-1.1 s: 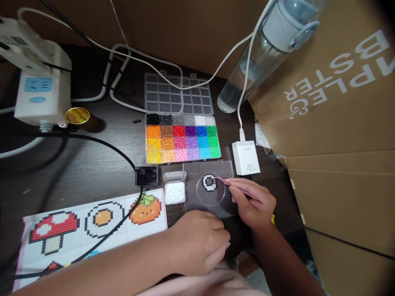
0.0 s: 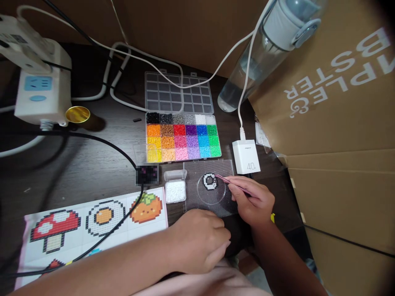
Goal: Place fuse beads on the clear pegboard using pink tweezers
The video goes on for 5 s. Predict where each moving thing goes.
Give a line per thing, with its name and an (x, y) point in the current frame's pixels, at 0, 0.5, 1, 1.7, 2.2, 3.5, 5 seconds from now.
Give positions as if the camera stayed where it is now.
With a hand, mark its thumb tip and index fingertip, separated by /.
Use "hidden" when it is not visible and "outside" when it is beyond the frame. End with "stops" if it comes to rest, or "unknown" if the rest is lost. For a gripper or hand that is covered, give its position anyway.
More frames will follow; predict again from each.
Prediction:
left hand: (228, 243)/(218, 249) (225, 230)/(234, 194) (230, 213)/(212, 173) (233, 206)/(214, 172) (231, 203)/(214, 172) (235, 210)/(226, 215) (234, 210)/(226, 215)

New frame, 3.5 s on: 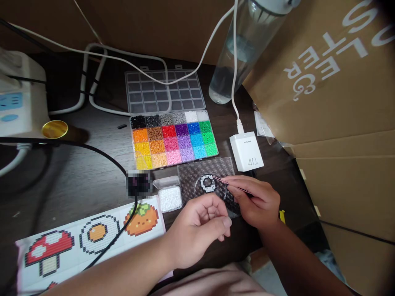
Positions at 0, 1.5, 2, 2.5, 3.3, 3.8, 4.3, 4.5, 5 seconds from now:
left hand: (235, 219)/(226, 223) (234, 219)/(226, 223) (234, 219)/(226, 223) (234, 219)/(227, 222) (227, 210)/(211, 174) (227, 210)/(212, 174) (226, 207)/(212, 173) (227, 209)/(211, 172) (233, 217)/(224, 216)

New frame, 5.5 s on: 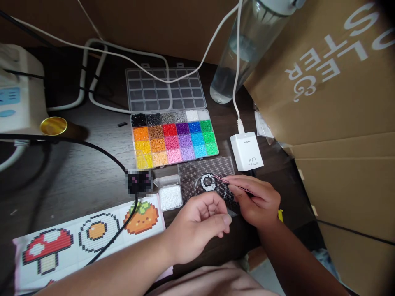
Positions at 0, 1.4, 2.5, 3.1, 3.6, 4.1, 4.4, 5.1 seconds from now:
pink tweezers: (237, 187) (237, 186) (238, 187) (244, 186) (251, 182) (249, 201) (243, 199) (243, 184)
left hand: (234, 217)/(225, 222) (234, 218)/(226, 220) (227, 207)/(213, 173) (225, 208)/(217, 182) (234, 218)/(223, 220) (225, 208)/(224, 190) (233, 209)/(231, 218) (238, 226)/(233, 238)
right hand: (232, 187)/(226, 184) (232, 187)/(226, 185) (232, 187)/(225, 185) (240, 188)/(238, 181) (244, 183)/(241, 175) (230, 205)/(243, 214) (235, 211)/(238, 210) (232, 190)/(229, 184)

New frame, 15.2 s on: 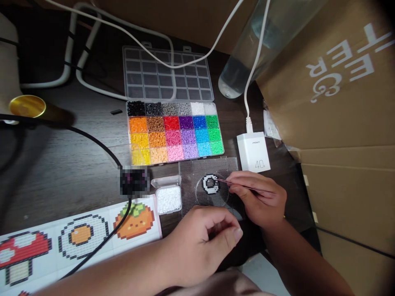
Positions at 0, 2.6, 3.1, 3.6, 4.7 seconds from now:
pink tweezers: (244, 186) hidden hidden (299, 220) (246, 182)
left hand: (245, 229)/(239, 245) (252, 235)/(236, 240) (246, 232)/(237, 240) (249, 241)/(235, 247) (243, 236)/(235, 246)

